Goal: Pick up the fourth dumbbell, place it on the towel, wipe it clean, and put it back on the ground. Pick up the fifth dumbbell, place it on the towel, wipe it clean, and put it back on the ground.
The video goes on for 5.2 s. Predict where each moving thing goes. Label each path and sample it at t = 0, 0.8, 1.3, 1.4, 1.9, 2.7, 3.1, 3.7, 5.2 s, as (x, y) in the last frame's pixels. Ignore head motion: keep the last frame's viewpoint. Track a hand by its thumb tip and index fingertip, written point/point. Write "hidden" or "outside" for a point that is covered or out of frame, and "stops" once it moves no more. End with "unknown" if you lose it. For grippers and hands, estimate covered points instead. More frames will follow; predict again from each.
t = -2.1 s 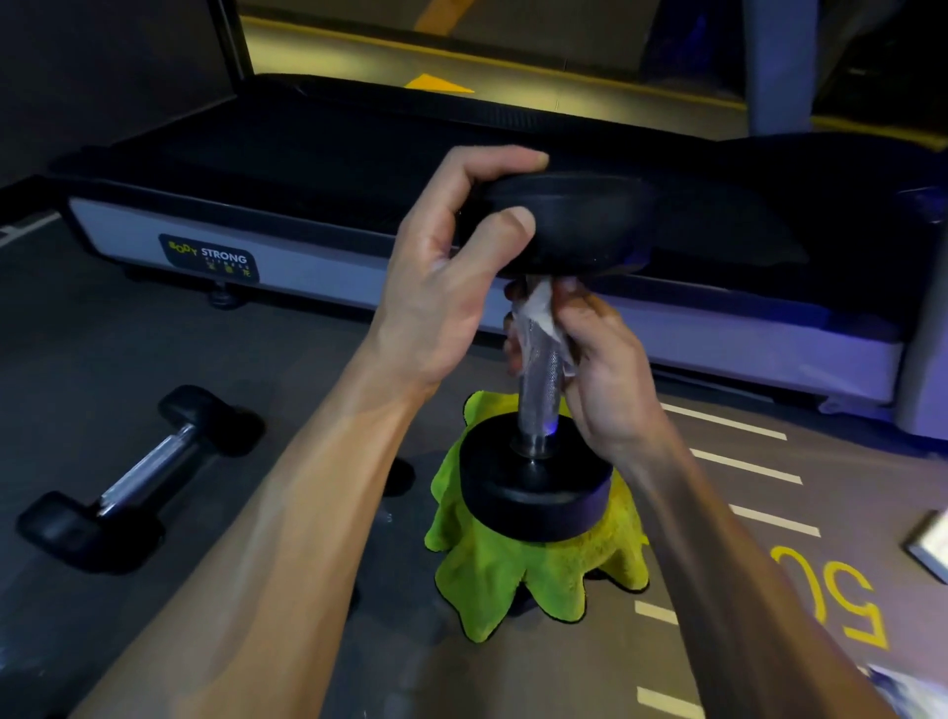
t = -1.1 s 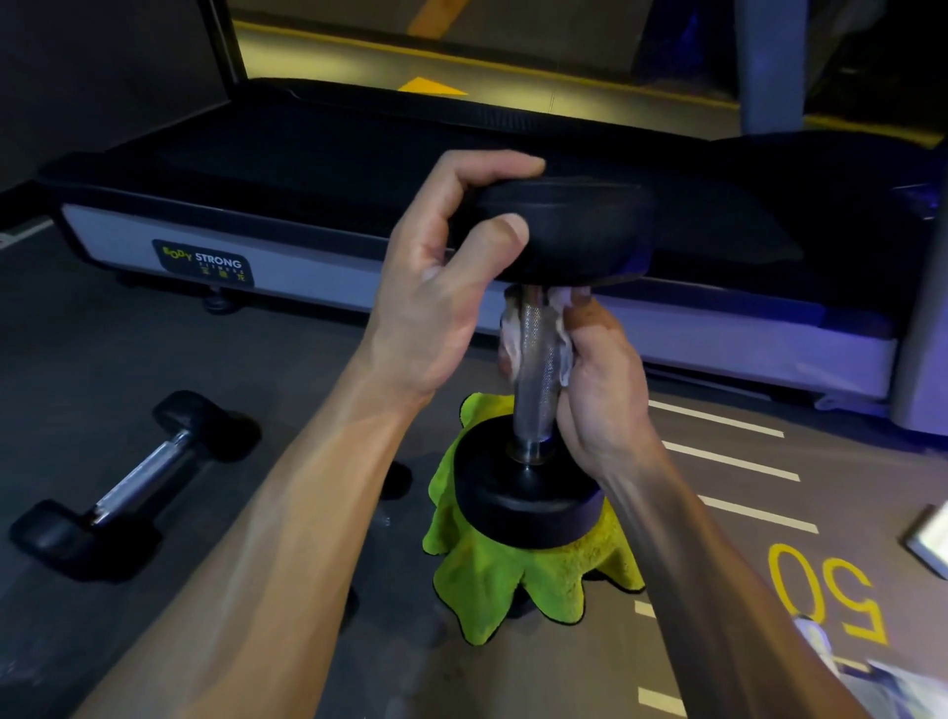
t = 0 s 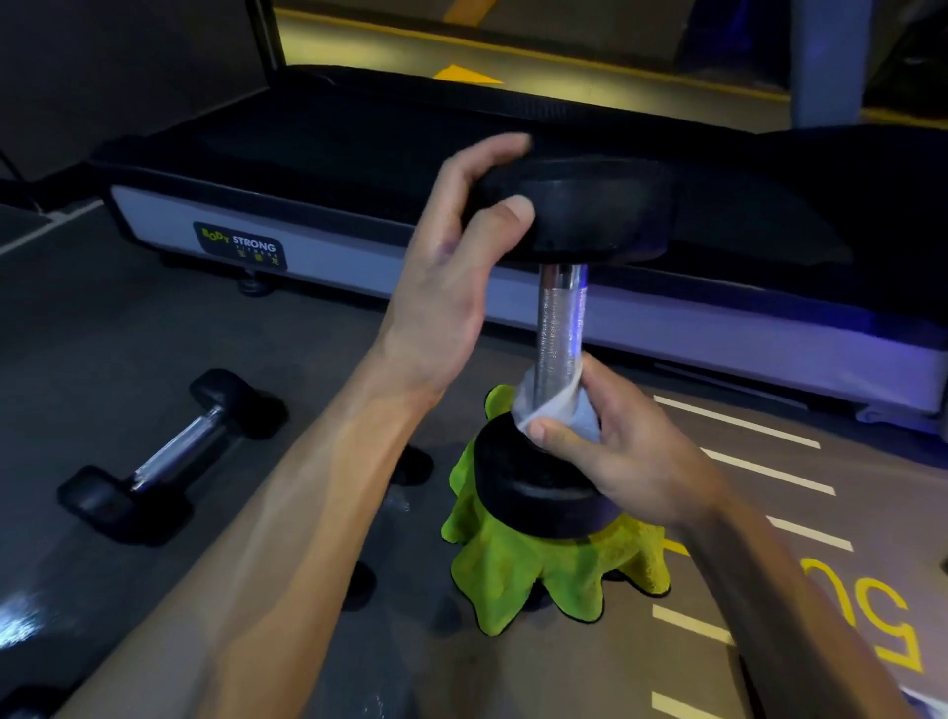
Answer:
black dumbbell with chrome handle: (560, 344) (388, 343) (183, 456) (194, 472) (244, 471) stops
black dumbbell with chrome handle: (176, 449) (176, 449) (176, 449) (176, 449) (175, 435) (124, 420) (440, 302) (610, 354) (609, 324)
white wet wipe: (560, 411) (519, 366) (327, 542) (326, 542) (316, 528) (327, 521) (588, 458) (639, 446) (586, 419)
left hand: (521, 206)/(524, 159) (403, 333)/(427, 366) (207, 464)/(190, 500) (218, 483)/(202, 518) (187, 446)/(189, 450) (151, 408)/(132, 435) (451, 288)/(459, 284) (632, 342)/(584, 288) (661, 281)/(626, 145)
right hand: (530, 417)/(525, 389) (525, 345)/(496, 339) (345, 516)/(324, 512) (340, 516)/(320, 513) (326, 509)/(321, 501) (341, 509)/(334, 485) (597, 457)/(576, 429) (628, 443)/(603, 411) (576, 399)/(604, 390)

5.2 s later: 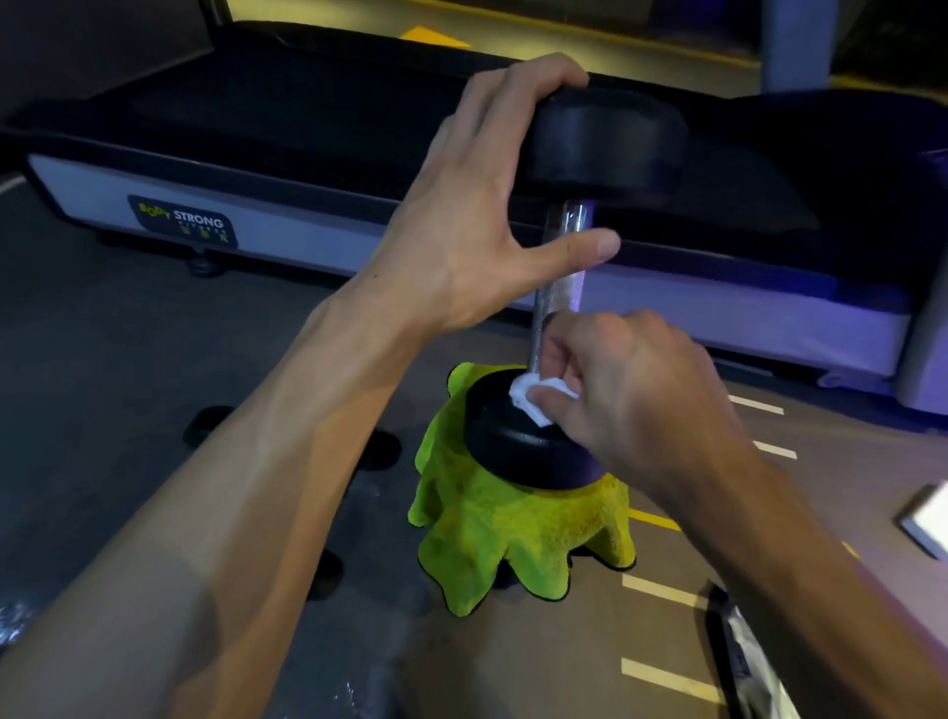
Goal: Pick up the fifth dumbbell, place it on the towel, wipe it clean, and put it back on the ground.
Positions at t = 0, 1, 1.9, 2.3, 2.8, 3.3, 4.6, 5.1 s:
black dumbbell with chrome handle: (560, 293) (556, 295) (571, 293) (574, 293) (568, 278) (564, 291) (543, 293) (533, 307)
white wet wipe: (539, 396) (529, 398) (562, 269) (577, 221) (551, 301) (567, 224) (523, 389) (545, 266)
left hand: (612, 243)/(573, 91) (606, 188)/(572, 85) (561, 102)/(592, 76) (566, 100)/(594, 73) (540, 105)/(571, 76) (571, 114)/(599, 80) (519, 122)/(548, 90) (533, 153)/(529, 104)
right hand: (529, 375)/(558, 364) (567, 415)/(557, 417) (574, 309)/(557, 279) (563, 319)/(588, 232) (547, 379)/(553, 300) (563, 297)/(571, 240) (544, 408)/(513, 406) (570, 291)/(563, 276)

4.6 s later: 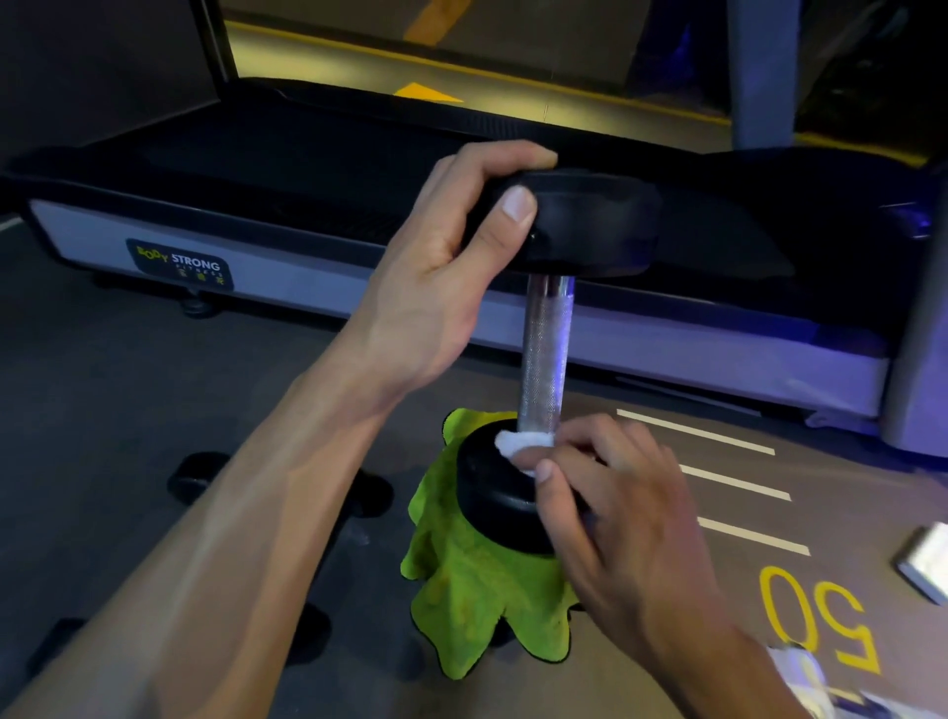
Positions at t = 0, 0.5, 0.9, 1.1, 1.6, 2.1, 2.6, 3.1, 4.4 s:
black dumbbell with chrome handle: (545, 356) (534, 369) (544, 358) (539, 365) (537, 364) (539, 360) (541, 359) (532, 365) (515, 367)
white wet wipe: (523, 443) (544, 324) (504, 447) (567, 443) (572, 460) (552, 410) (529, 410) (555, 296) (512, 435)
left hand: (519, 195)/(545, 166) (533, 223)/(528, 178) (540, 225)/(536, 180) (532, 221)/(532, 178) (536, 215)/(534, 175) (535, 209)/(530, 168) (538, 213)/(537, 170) (525, 213)/(520, 172) (528, 301)/(527, 308)
right hand: (545, 464)/(513, 460) (568, 348)/(562, 334) (515, 465)/(489, 464) (584, 454)/(555, 458) (550, 475)/(530, 474) (574, 431)/(561, 414) (539, 443)/(526, 426) (580, 315)/(572, 299) (528, 454)/(511, 452)

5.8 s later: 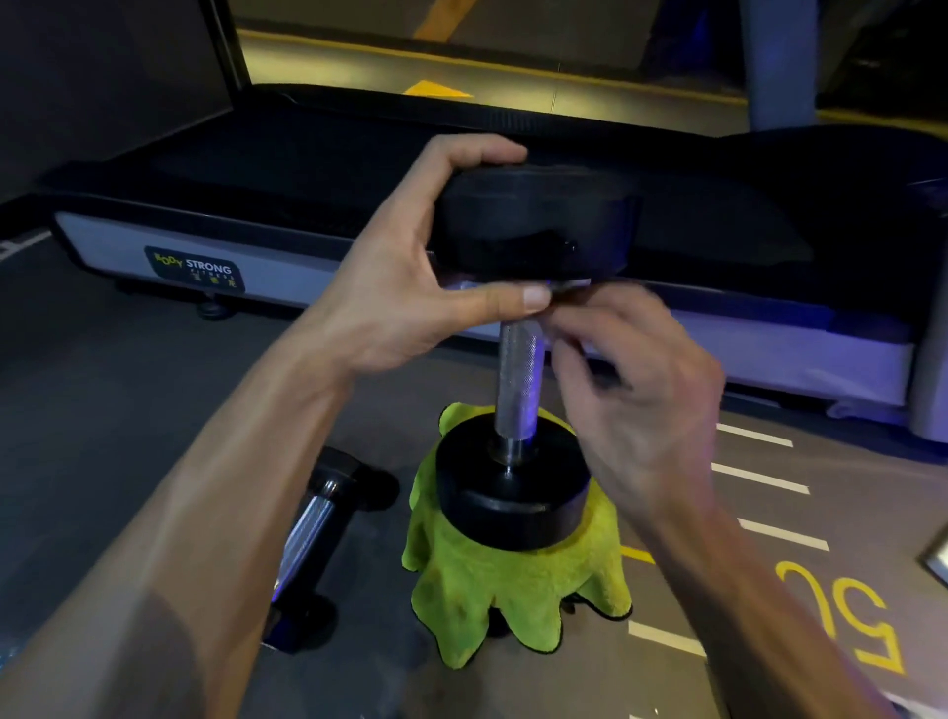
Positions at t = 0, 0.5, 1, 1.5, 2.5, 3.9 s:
black dumbbell with chrome handle: (518, 363) (499, 353) (507, 355) (501, 351) (505, 361) (498, 361)
white wet wipe: (563, 291) (517, 321) (517, 318) (517, 421) (546, 394) (511, 412)
left hand: (539, 298)/(508, 179) (442, 154)/(490, 161) (457, 162)/(499, 164) (446, 156)/(484, 159) (459, 164)/(494, 165) (463, 166)/(488, 164)
right hand: (569, 338)/(555, 318) (521, 379)/(499, 351) (492, 397)/(484, 348) (514, 464)/(489, 453) (572, 369)/(541, 401) (476, 429)/(511, 426)

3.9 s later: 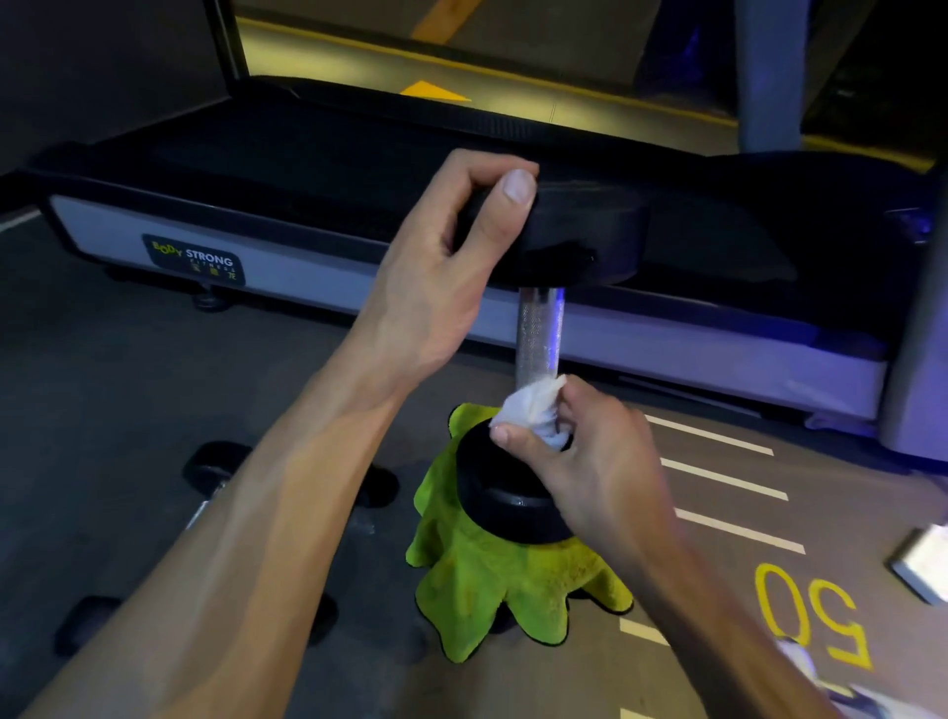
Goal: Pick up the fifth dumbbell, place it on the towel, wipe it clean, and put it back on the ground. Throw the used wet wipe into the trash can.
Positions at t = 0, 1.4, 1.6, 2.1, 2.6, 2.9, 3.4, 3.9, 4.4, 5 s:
black dumbbell with chrome handle: (538, 363) (534, 376) (528, 372) (517, 368) (358, 394) (42, 508) (66, 551) (60, 560) stops
white wet wipe: (533, 412) (514, 313) (522, 368) (529, 424) (519, 437) (248, 661) (216, 602) (257, 657) outside outside
left hand: (515, 180)/(536, 179) (518, 195)/(536, 188) (497, 196)/(520, 186) (444, 263)/(492, 271) (358, 359)/(383, 364) (71, 472)/(54, 520) (101, 532)/(78, 550) (96, 559)/(97, 535) outside/(289, 710) outside
right hand: (499, 428)/(532, 426) (533, 296)/(520, 282) (553, 295)/(510, 375) (509, 439)/(498, 430) (534, 422)/(482, 446) (228, 629)/(215, 633) (235, 589)/(190, 588) (281, 638)/(267, 625) outside outside

